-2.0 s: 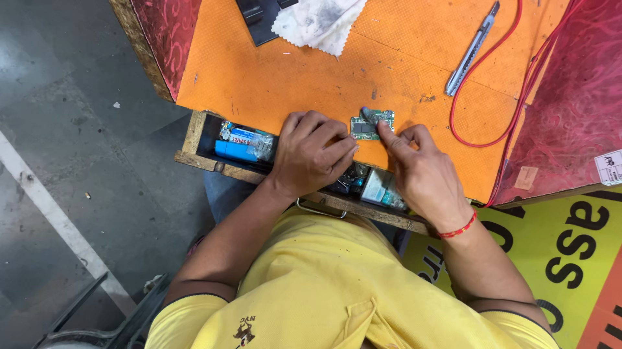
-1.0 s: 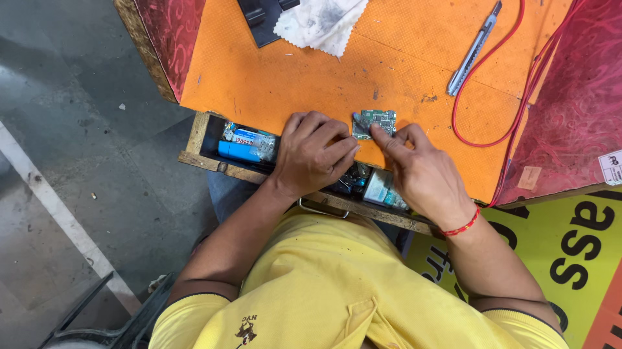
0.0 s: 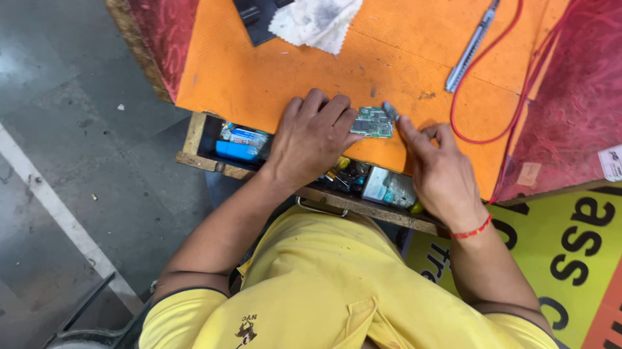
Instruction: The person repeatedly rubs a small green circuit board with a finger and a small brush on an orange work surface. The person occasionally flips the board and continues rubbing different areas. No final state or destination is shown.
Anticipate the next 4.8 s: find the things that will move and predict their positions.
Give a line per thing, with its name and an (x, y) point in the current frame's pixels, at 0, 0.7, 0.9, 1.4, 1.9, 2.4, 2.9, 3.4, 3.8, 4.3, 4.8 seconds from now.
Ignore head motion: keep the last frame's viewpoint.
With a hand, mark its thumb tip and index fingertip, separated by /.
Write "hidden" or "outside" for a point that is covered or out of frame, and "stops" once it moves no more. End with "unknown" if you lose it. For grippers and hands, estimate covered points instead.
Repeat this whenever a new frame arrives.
small green circuit board: (373, 122) (382, 117) (381, 117) (383, 113) (382, 115) (379, 114) stops
small cleaning brush: (393, 113) (394, 110) (375, 124) (382, 119) (383, 119) (390, 113) (392, 103) (393, 103) (368, 129) (380, 120) (396, 109)
left hand: (360, 142)/(351, 117) (361, 138)/(357, 119) (360, 143)/(360, 133) stops
right hand: (409, 153)/(400, 121) (407, 161)/(401, 118) (403, 165)/(386, 126) (405, 164)/(389, 120) (399, 165)/(390, 123) (406, 160)/(395, 118) (404, 162)/(400, 113) (411, 150)/(400, 112) (395, 163)/(378, 128) (396, 164)/(388, 120) (416, 155)/(401, 112)

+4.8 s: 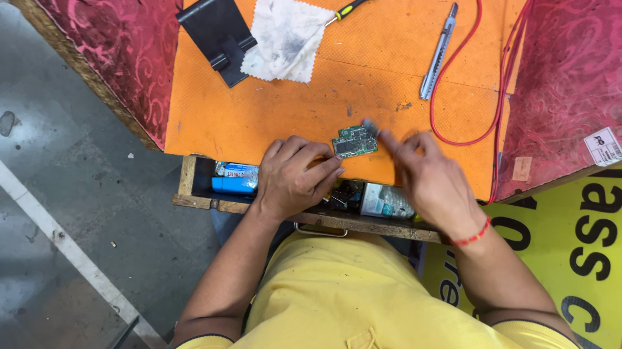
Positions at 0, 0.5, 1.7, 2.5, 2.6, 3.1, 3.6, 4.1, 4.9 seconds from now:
small cleaning brush: (373, 130) (372, 132) (346, 139) (366, 134) (360, 144) (360, 143) (349, 151) (354, 152) (365, 126)
right hand: (400, 172)/(378, 132) (395, 172)/(382, 138) (378, 166)/(351, 138) (390, 180)/(372, 141) (383, 187)/(368, 145) (379, 189)/(365, 146) (378, 183)/(357, 149) (381, 188)/(363, 154) (392, 174)/(376, 135)

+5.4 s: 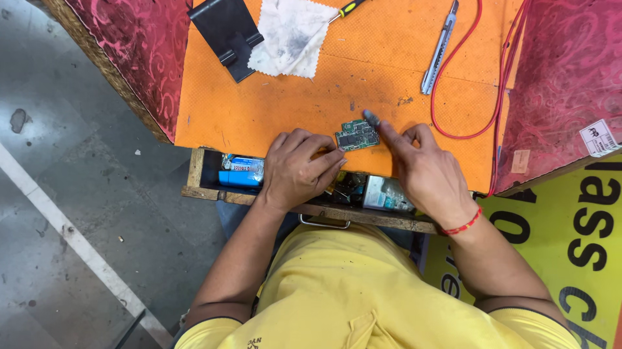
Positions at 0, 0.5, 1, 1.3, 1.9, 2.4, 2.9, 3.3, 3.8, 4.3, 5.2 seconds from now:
small cleaning brush: (373, 119) (360, 120) (356, 145) (350, 145) (367, 137) (363, 147) (353, 151) (357, 125) (362, 142) stops
right hand: (396, 164)/(379, 126) (383, 170)/(371, 130) (378, 181)/(362, 150) (370, 181)/(351, 147) (382, 182)/(372, 144) (385, 182)/(369, 148) (378, 182)/(362, 152) (385, 165)/(361, 129) (389, 178)/(368, 143) (387, 176)/(366, 145) (390, 172)/(371, 144)

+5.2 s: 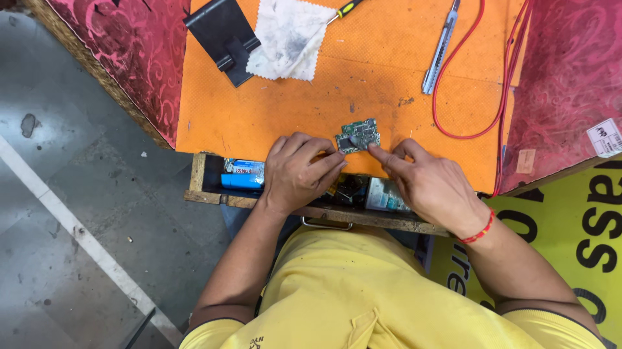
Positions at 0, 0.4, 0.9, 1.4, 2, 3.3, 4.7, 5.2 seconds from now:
small cleaning brush: (362, 142) (364, 135) (365, 133) (351, 133) (354, 132) (369, 121) (364, 122) (371, 120)
left hand: (341, 163)/(340, 157) (342, 163)/(341, 157) (342, 164)/(338, 159) (342, 164)/(339, 157) (347, 170)/(340, 153) (349, 180)/(342, 156) stops
right hand: (391, 172)/(371, 144) (394, 167)/(370, 135) (388, 172)/(372, 139) (374, 173)/(357, 139) (379, 169)/(360, 136) (395, 166)/(379, 128) (388, 175)/(376, 130) (393, 166)/(381, 128)

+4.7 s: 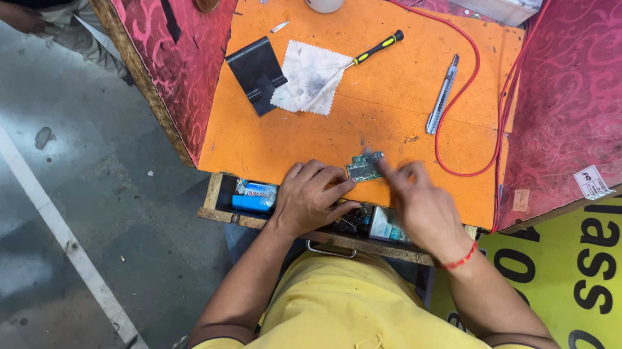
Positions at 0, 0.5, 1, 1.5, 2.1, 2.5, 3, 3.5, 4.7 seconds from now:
small cleaning brush: (372, 157) (378, 156) (377, 153) (364, 153) (369, 171) (364, 178) (366, 176) (365, 176) (362, 171)
left hand: (356, 206)/(351, 185) (357, 207)/(349, 185) (357, 205)/(351, 185) (357, 206)/(352, 186) (357, 205)/(353, 184) (357, 186)/(346, 159) (356, 188)/(347, 171) (355, 196)/(351, 190) (352, 195)/(349, 191)
right hand: (392, 207)/(382, 165) (397, 198)/(387, 164) (397, 199)/(387, 162) (384, 195)/(373, 162) (386, 210)/(378, 173) (391, 210)/(372, 176) (394, 210)/(373, 176) (391, 210)/(373, 178) (384, 207)/(370, 175)

